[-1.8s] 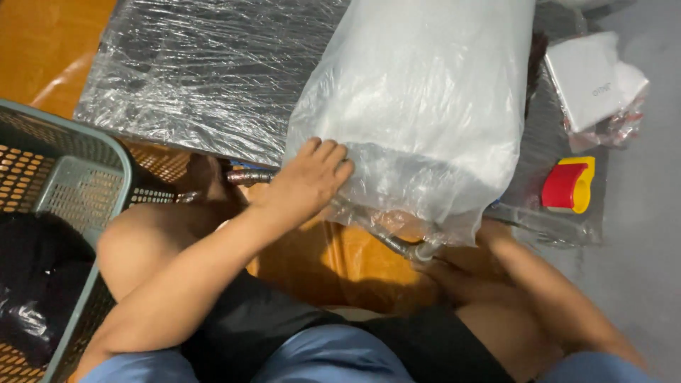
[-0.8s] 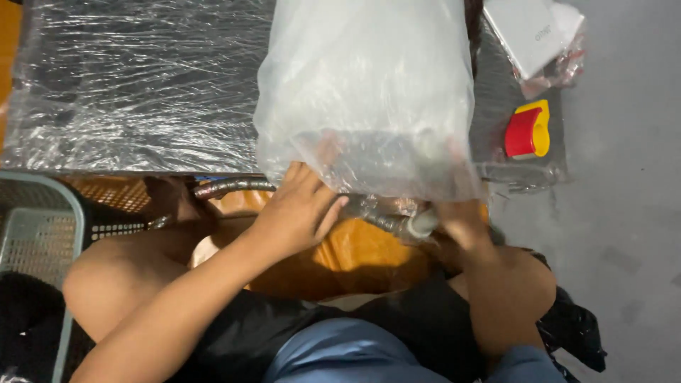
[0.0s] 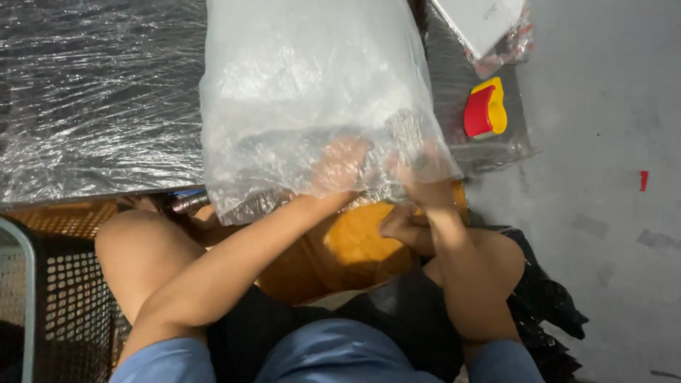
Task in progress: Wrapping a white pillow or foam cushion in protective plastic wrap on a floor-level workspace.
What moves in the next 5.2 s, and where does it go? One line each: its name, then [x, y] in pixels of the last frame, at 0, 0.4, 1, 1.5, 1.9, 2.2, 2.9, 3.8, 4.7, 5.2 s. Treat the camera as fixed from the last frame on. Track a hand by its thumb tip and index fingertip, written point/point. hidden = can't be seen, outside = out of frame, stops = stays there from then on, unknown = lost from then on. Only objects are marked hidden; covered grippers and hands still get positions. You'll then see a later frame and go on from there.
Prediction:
vacuum hose with gray nozzle: [398, 189] [419, 159] [392, 171] [386, 183] [391, 185] [396, 208] [391, 223] [394, 216] [394, 217] [391, 226]
left hand: [376, 172]/[368, 146] [364, 163]/[365, 161] [361, 160]/[357, 162] [370, 170]/[364, 157] [362, 166]/[358, 144] [360, 148]/[363, 133] [372, 165]/[380, 152] [367, 166]/[382, 149] [371, 178]/[378, 148] [360, 172]/[362, 139]
right hand: [383, 164]/[415, 136] [396, 172]/[423, 137] [382, 183]/[406, 155] [371, 200]/[390, 169] [375, 198]/[388, 170] [393, 184]/[402, 176] [387, 175]/[389, 166] [393, 171]/[399, 143] [399, 153]/[404, 144] [401, 158]/[401, 151]

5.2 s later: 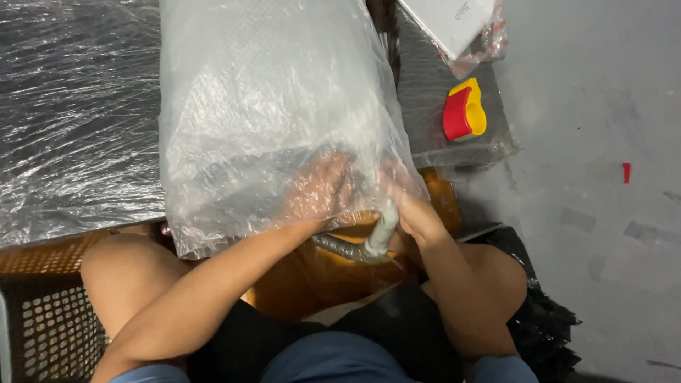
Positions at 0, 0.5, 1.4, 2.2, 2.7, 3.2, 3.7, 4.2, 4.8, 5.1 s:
white pillow in clear plastic bag: [279, 96] [280, 94] [275, 99] [275, 99] [273, 98] [272, 103] [262, 110] [263, 106] stops
vacuum hose with gray nozzle: [377, 243] [369, 238] [367, 230] [335, 265] [334, 263] [332, 267] [332, 270] [336, 269] [351, 252] [348, 257]
left hand: [341, 187]/[340, 154] [339, 187]/[348, 170] [356, 210]/[343, 186] [359, 221]/[359, 242] [357, 216]/[358, 237] [359, 224]/[348, 244] [355, 218]/[347, 203] [356, 226]/[331, 235] [326, 205]/[321, 198] [312, 164]/[318, 154]
right hand: [381, 172]/[382, 162] [386, 186]/[383, 167] [363, 180]/[382, 154] [358, 196]/[371, 164] [409, 170]/[412, 150] [365, 191]/[361, 180] [334, 213]/[334, 204] [342, 201]/[345, 194] [343, 192]/[353, 178] [340, 197]/[352, 173]

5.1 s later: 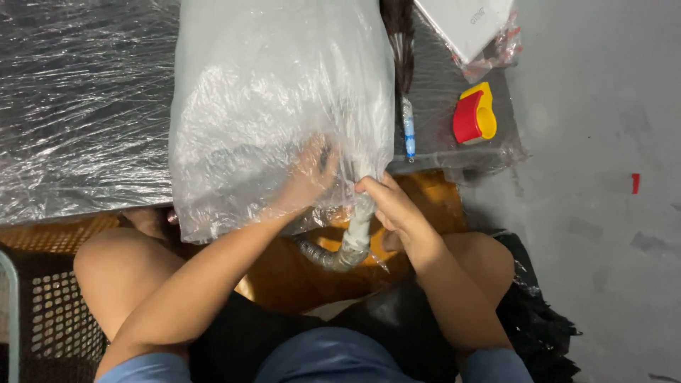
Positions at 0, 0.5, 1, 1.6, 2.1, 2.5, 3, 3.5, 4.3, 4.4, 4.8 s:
left hand: [326, 154]/[333, 143] [336, 182]/[337, 191] [345, 209]/[336, 199] [268, 163]/[257, 163] [284, 250]/[272, 246] [267, 234]/[255, 196] [239, 208]/[242, 190] [249, 209]/[239, 178] [238, 197]/[230, 200] [237, 199]/[235, 200] [243, 176]/[246, 190]
right hand: [351, 184]/[363, 166] [356, 193]/[355, 174] [329, 183]/[340, 175] [334, 183]/[338, 164] [330, 190]/[331, 181] [334, 194]/[329, 192] [332, 199]/[352, 163] [329, 199]/[341, 164] [329, 202]/[336, 169] [329, 203]/[337, 169] [324, 199]/[335, 168]

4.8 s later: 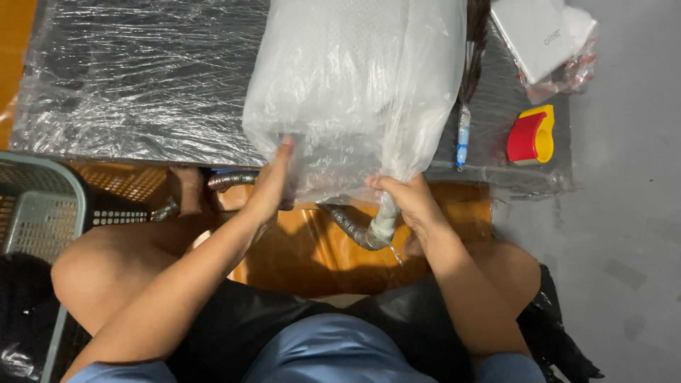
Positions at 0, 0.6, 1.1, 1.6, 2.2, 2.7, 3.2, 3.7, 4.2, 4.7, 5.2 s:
white pillow in clear plastic bag: [356, 77] [359, 70] [363, 63] [371, 38] [373, 32] [368, 30] [365, 24] [365, 21] [315, 61] [344, 95] [330, 97]
vacuum hose with gray nozzle: [381, 229] [367, 231] [359, 230] [351, 228] [343, 218] [344, 222] [343, 221] [344, 223] [352, 213] [353, 200] [349, 186]
left hand: [300, 151]/[295, 167] [348, 153]/[337, 168] [360, 178]/[339, 174] [347, 194]/[334, 199] [319, 159]/[304, 170] [329, 151]/[320, 162] [332, 154]/[328, 164] [340, 151]/[324, 165] [241, 152]/[242, 135] outside outside
right hand: [369, 187]/[383, 161] [356, 177]/[375, 165] [349, 174]/[366, 159] [323, 165]/[349, 150] [328, 165]/[350, 154] [326, 165]/[351, 153] [329, 170]/[346, 157] [355, 166]/[350, 163] [354, 146]/[351, 149] [353, 133]/[351, 144] [358, 148]/[348, 128]

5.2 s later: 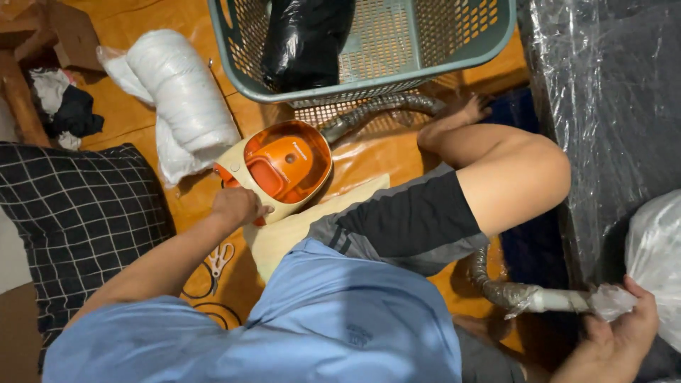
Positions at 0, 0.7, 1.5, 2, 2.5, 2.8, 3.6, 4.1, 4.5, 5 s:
white pillow in clear plastic bag: [658, 255] outside outside outside outside outside outside outside outside outside
vacuum hose with gray nozzle: [541, 300] [531, 296] [527, 327] [539, 329] [546, 330] [548, 336] [523, 331] [526, 333] [523, 331] [528, 333]
left hand: [269, 210]/[248, 212] [274, 208]/[252, 213] outside outside outside outside outside outside outside outside
right hand: [601, 302]/[623, 284] [626, 280]/[611, 279] [578, 297]/[577, 295] [569, 304]/[564, 297] [581, 304]/[578, 285] [583, 307]/[579, 286] [562, 299]/[558, 290] [567, 301]/[562, 290] [562, 300]/[563, 288] [566, 302]/[577, 289]

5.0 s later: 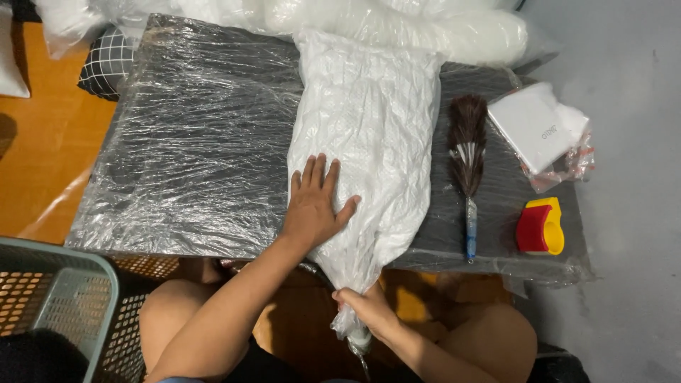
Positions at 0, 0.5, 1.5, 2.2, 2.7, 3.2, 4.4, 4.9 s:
right hand: [342, 296]/[344, 272] [342, 296]/[350, 265] [341, 295]/[339, 284] stops

